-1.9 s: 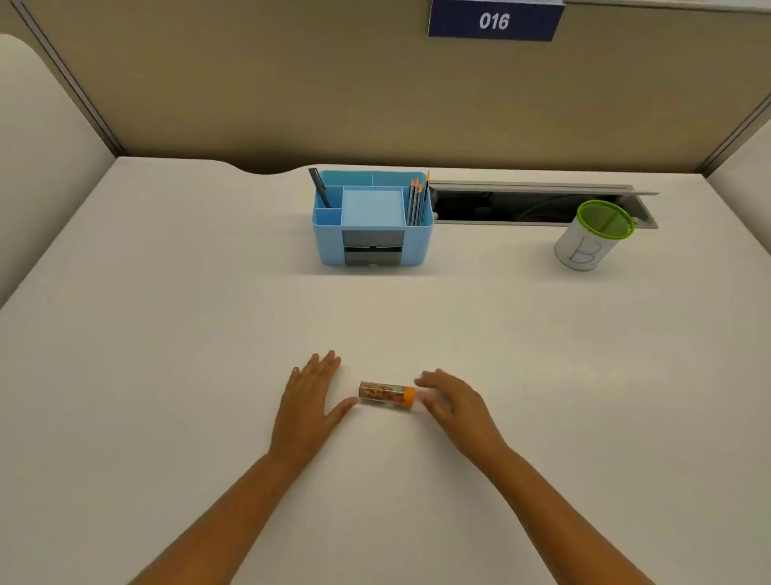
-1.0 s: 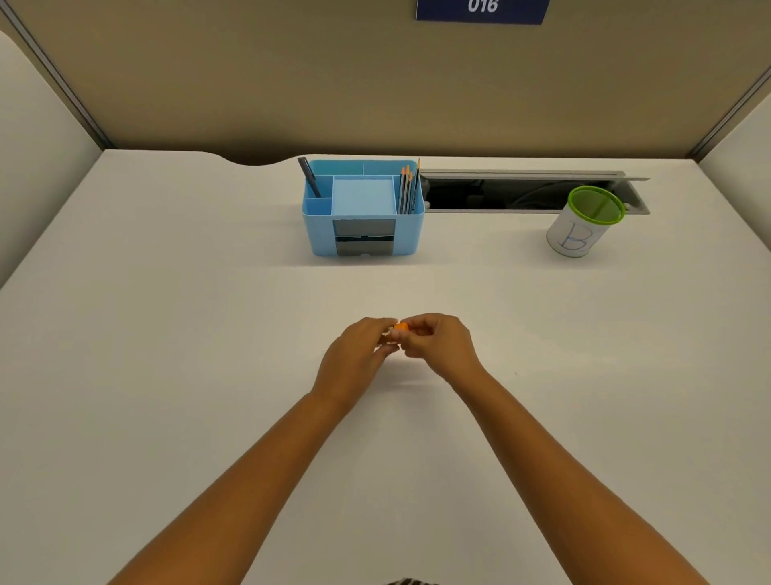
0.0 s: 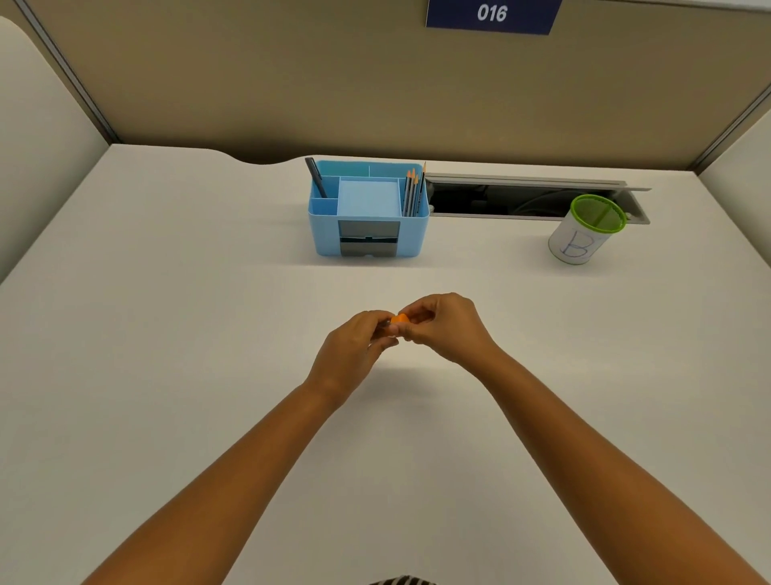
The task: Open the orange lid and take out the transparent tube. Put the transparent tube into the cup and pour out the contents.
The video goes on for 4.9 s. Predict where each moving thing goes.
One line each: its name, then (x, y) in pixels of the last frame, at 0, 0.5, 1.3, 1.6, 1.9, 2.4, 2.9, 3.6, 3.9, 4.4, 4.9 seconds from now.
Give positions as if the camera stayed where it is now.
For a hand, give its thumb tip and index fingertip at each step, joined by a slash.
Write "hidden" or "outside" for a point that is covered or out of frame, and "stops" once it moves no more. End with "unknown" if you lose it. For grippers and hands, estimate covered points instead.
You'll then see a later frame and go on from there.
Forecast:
transparent tube: (385, 328) (383, 334) (382, 333) (373, 331) (377, 334) (399, 324) (438, 309) (612, 202) (625, 206) (633, 209) (631, 199)
orange lid: (400, 320) (400, 328) (409, 319) (422, 337) (425, 356) (420, 363) stops
left hand: (396, 341)/(390, 317) (398, 344)/(393, 323) (391, 340)/(390, 319) (385, 337)/(383, 317) (388, 341)/(386, 321) (407, 330)/(405, 311) (439, 314)/(438, 286) (410, 363)/(400, 332) (411, 367)/(401, 333) stops
right hand: (389, 325)/(399, 314) (395, 338)/(394, 321) (401, 330)/(401, 306) (412, 347)/(410, 328) (422, 361)/(421, 348) (412, 331)/(412, 320) (445, 302)/(425, 302) (629, 197)/(618, 207) (640, 194)/(642, 216) (632, 199)/(662, 209) (615, 195)/(648, 192)

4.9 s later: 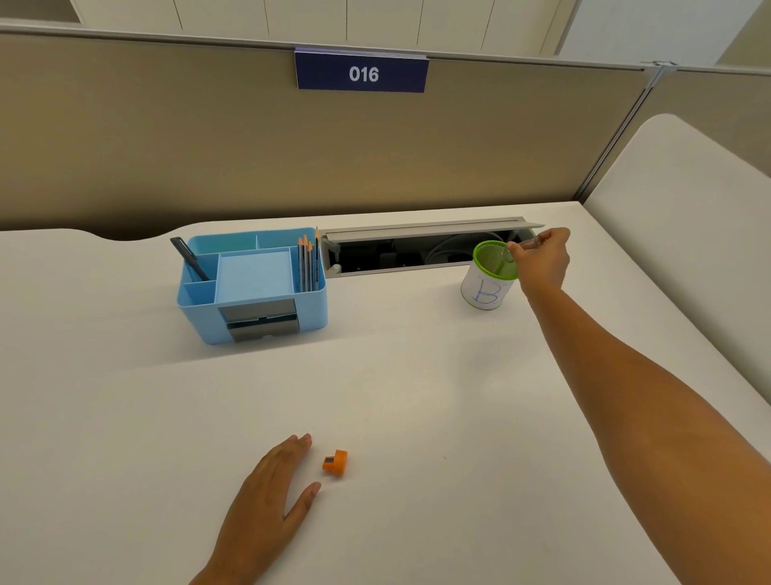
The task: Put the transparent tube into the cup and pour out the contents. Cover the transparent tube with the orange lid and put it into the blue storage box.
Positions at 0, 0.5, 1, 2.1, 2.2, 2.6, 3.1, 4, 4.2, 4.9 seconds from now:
transparent tube: (525, 246) (532, 236) (529, 232) (377, 414) (375, 417) (347, 427) (319, 424) (315, 417) (323, 422) (312, 428)
orange lid: (336, 463) (336, 463) (336, 463) (336, 460) (327, 450) (282, 403) (288, 403) (295, 401) (302, 402) (284, 414)
left hand: (318, 481)/(311, 438) (311, 480)/(310, 434) (306, 476)/(310, 434) (333, 485)/(335, 465) (326, 462)/(327, 442) (281, 402)/(281, 388) (293, 403)/(281, 393) (293, 401)/(289, 393) (298, 405)/(296, 395) (281, 415)/(284, 415)
right hand: (511, 243)/(539, 239) (513, 240)/(539, 228) (517, 225)/(548, 221) (389, 400)/(373, 410) (387, 402)/(372, 413) (362, 413)/(352, 422) (322, 426)/(326, 414) (318, 420)/(310, 412) (334, 408)/(313, 423) (308, 418)/(312, 414)

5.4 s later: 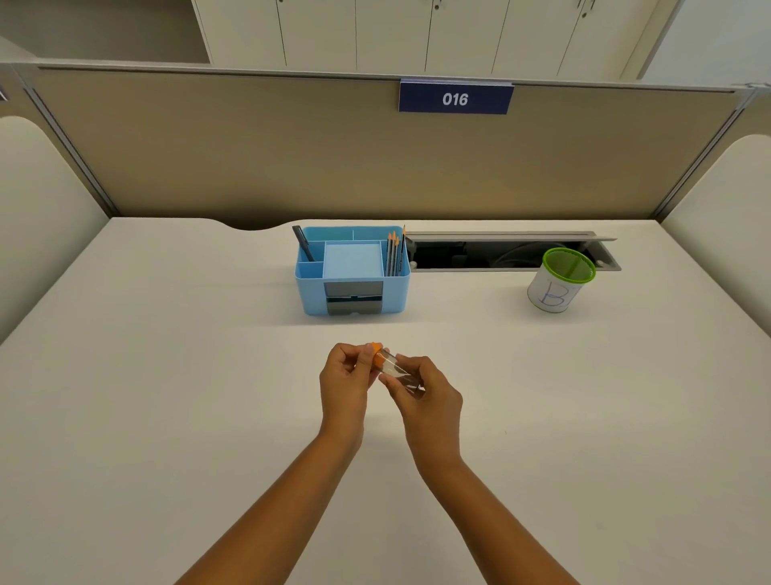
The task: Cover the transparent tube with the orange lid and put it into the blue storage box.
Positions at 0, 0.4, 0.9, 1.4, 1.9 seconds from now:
transparent tube: (400, 370) (389, 366) (386, 375) (366, 318) (367, 259)
orange lid: (376, 355) (376, 352) (372, 357) (338, 318) (343, 263)
left hand: (368, 344)/(374, 347) (370, 347)/(375, 348) (370, 350)/(367, 349) (334, 312)/(328, 311) (338, 265)/(332, 259)
right hand: (383, 373)/(391, 361) (392, 356)/(379, 372) (388, 358)/(370, 375) (382, 310)/(386, 309) (383, 260)/(387, 254)

